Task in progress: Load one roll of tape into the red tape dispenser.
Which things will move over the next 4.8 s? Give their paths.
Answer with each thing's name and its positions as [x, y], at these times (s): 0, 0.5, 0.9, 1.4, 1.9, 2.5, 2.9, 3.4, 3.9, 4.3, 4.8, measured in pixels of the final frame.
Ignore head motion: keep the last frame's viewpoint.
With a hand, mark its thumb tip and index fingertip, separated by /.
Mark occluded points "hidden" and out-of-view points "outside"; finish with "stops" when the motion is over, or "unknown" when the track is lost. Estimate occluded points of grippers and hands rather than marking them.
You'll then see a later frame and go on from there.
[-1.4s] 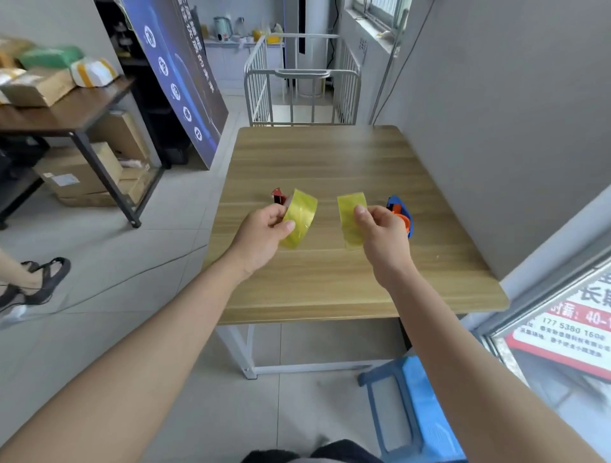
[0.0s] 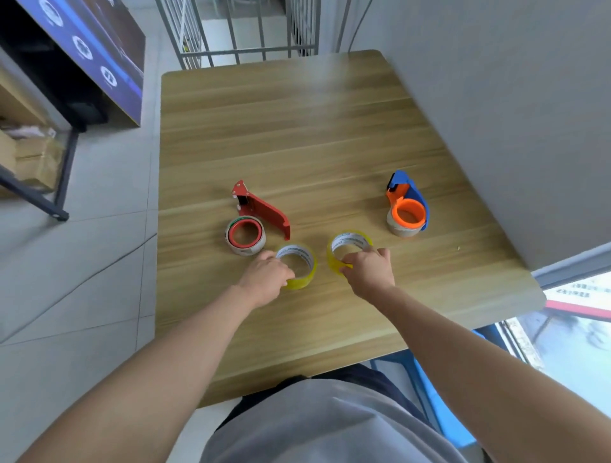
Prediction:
yellow tape roll: [295, 266] [293, 263] [293, 261] [286, 260] [286, 260] [286, 260] [286, 260] [286, 260] [286, 260] [286, 260] [285, 253]
red tape dispenser: [261, 213] [261, 213] [261, 213] [261, 213] [259, 196] [298, 166] [273, 171] [283, 170] [312, 181] [318, 195] [328, 197]
empty white and green tape core: [245, 237] [245, 237] [245, 237] [247, 227] [249, 217] [260, 167] [239, 174] [237, 149] [242, 213] [243, 216] [242, 219]
left hand: [280, 274]/[289, 278] [279, 271]/[296, 268] [303, 275]/[295, 279] [261, 229]/[249, 231] [248, 217]/[249, 228] [248, 161]/[259, 162] [232, 173]/[233, 185] [223, 151]/[225, 159] [241, 218]/[243, 221] [240, 220]/[241, 221] [304, 269]/[289, 273]
right hand: [343, 261]/[341, 261] [348, 265]/[348, 269] [340, 254]/[333, 252] [318, 239]/[312, 235] [307, 211]/[303, 210] [290, 121]/[253, 158] [260, 136]/[244, 166] [261, 156]/[266, 157] [290, 164]/[303, 169] [299, 177]/[308, 181] [308, 178]/[320, 184]

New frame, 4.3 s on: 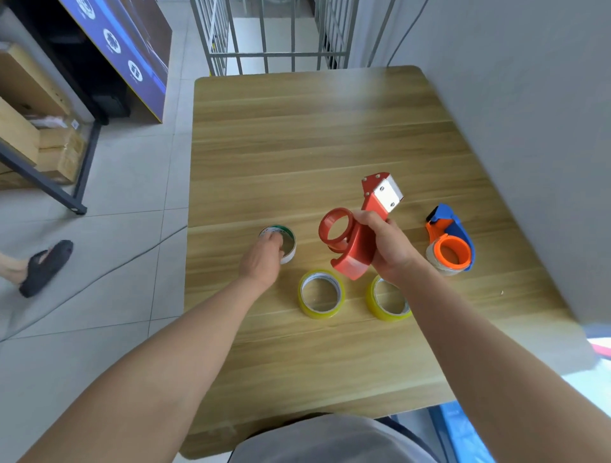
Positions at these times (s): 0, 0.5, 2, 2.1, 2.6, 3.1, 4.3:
yellow tape roll: [321, 294] [320, 286] [304, 192] [298, 199] [296, 200] [302, 210] [314, 226]
red tape dispenser: [361, 229] [373, 234] [374, 196] [372, 195] [369, 193] [368, 200] [353, 216]
empty white and green tape core: [279, 244] [282, 265] stops
left hand: [275, 249]/[276, 249] [341, 308]/[326, 313] [303, 193]/[299, 190] [298, 179]/[293, 189] [284, 174]/[286, 192] [301, 183]/[299, 197] [329, 196]/[317, 200]
right hand: [350, 216]/[353, 216] [361, 219]/[366, 221] [359, 192]/[374, 175] [359, 192]/[373, 175] [355, 190]/[370, 174] [356, 197]/[365, 181] [338, 210]/[335, 202]

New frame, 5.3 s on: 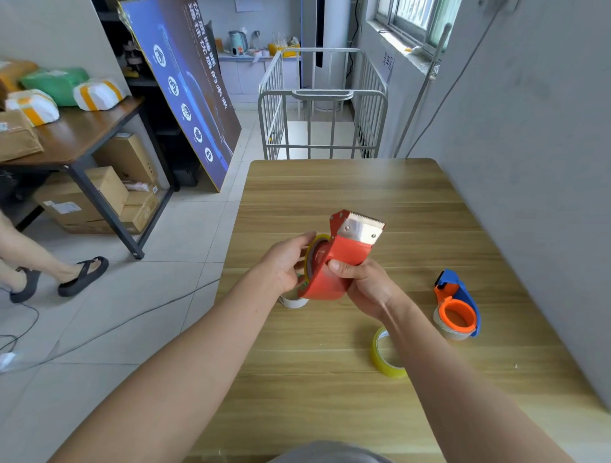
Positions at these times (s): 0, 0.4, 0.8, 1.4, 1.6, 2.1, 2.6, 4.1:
yellow tape roll: [314, 253] [317, 249] [321, 250] [309, 252] [310, 257] [307, 257] [302, 260] [311, 257]
red tape dispenser: [340, 256] [335, 270] [334, 272] [315, 280] [314, 283] [309, 285] [306, 288] [310, 281]
left hand: [320, 234]/[321, 245] [310, 241]/[312, 254] [319, 241]/[328, 250] [313, 245]/[313, 248] [312, 251]/[313, 251] [310, 250]/[312, 248] [308, 244]/[310, 248] [317, 252]/[316, 237]
right hand: [327, 268]/[316, 251] [321, 302]/[307, 273] [323, 306]/[304, 271] [317, 307]/[307, 277] [320, 311]/[309, 283] [316, 311]/[310, 285] [311, 311]/[303, 283] [314, 310]/[303, 285]

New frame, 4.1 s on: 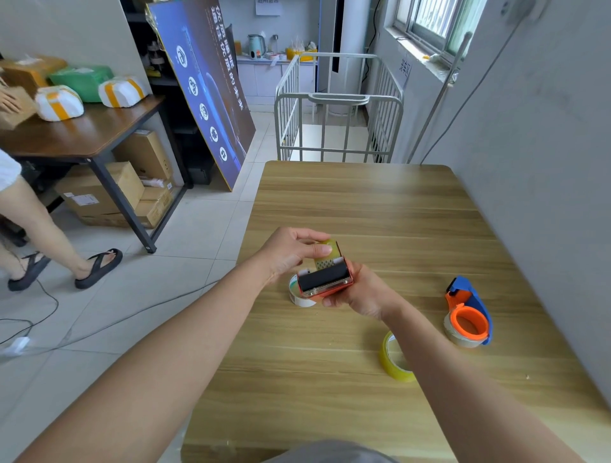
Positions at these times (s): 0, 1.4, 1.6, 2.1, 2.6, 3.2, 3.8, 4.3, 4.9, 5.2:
yellow tape roll: [327, 255] [328, 253] [330, 251] [332, 254] [321, 266] [308, 281] [317, 278] hidden hidden hidden
red tape dispenser: [326, 279] [330, 278] [330, 276] [331, 278] [327, 288] [326, 296] [325, 300] [331, 300] [333, 302] [338, 306]
left hand: [334, 250]/[334, 236] [329, 253]/[328, 242] [325, 257]/[326, 245] [324, 258]/[325, 249] [328, 264]/[326, 259] [324, 272]/[326, 263] [322, 267]/[325, 268] [323, 274]/[329, 268] [324, 274]/[324, 274] [303, 273]/[316, 270]
right hand: [328, 307]/[319, 281] [333, 308]/[319, 282] [329, 306]/[317, 276] [330, 309]/[315, 281] [336, 320]/[320, 292] [337, 327]/[321, 300] [338, 331]/[321, 304] [343, 329]/[324, 301] [342, 334]/[328, 309] [341, 326]/[333, 319]

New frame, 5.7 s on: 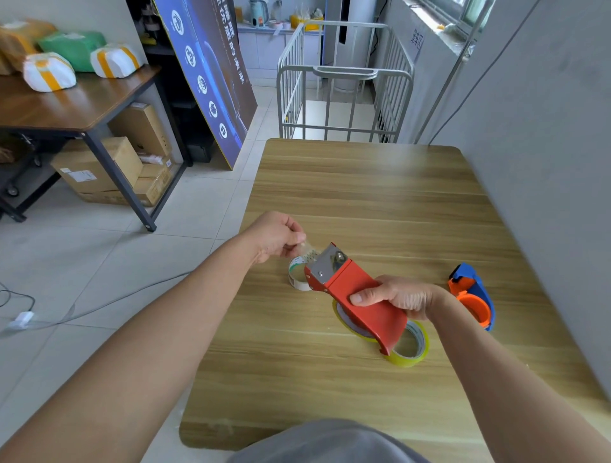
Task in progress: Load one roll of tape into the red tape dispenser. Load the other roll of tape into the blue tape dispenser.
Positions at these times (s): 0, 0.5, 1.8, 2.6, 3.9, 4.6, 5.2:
yellow tape roll: [351, 323] [366, 336] [373, 313] [359, 318] hidden [330, 356] [329, 353]
red tape dispenser: [355, 297] [364, 309] [360, 279] [339, 280] [313, 329] [306, 335] [306, 336]
strip of clear tape: [308, 252] [294, 244] [350, 261] [333, 282] [305, 344] [286, 352] [278, 351]
left hand: [300, 239]/[300, 235] [281, 226]/[276, 216] [345, 273]/[348, 270] [328, 327]/[332, 325] [293, 336]/[295, 319] [273, 344]/[275, 332] [256, 323]/[261, 315]
right hand: [353, 306]/[347, 308] [352, 316]/[356, 319] [354, 272]/[352, 276] [338, 281]/[332, 284] [309, 345]/[319, 344] [307, 321]/[320, 327] [303, 297]/[304, 297]

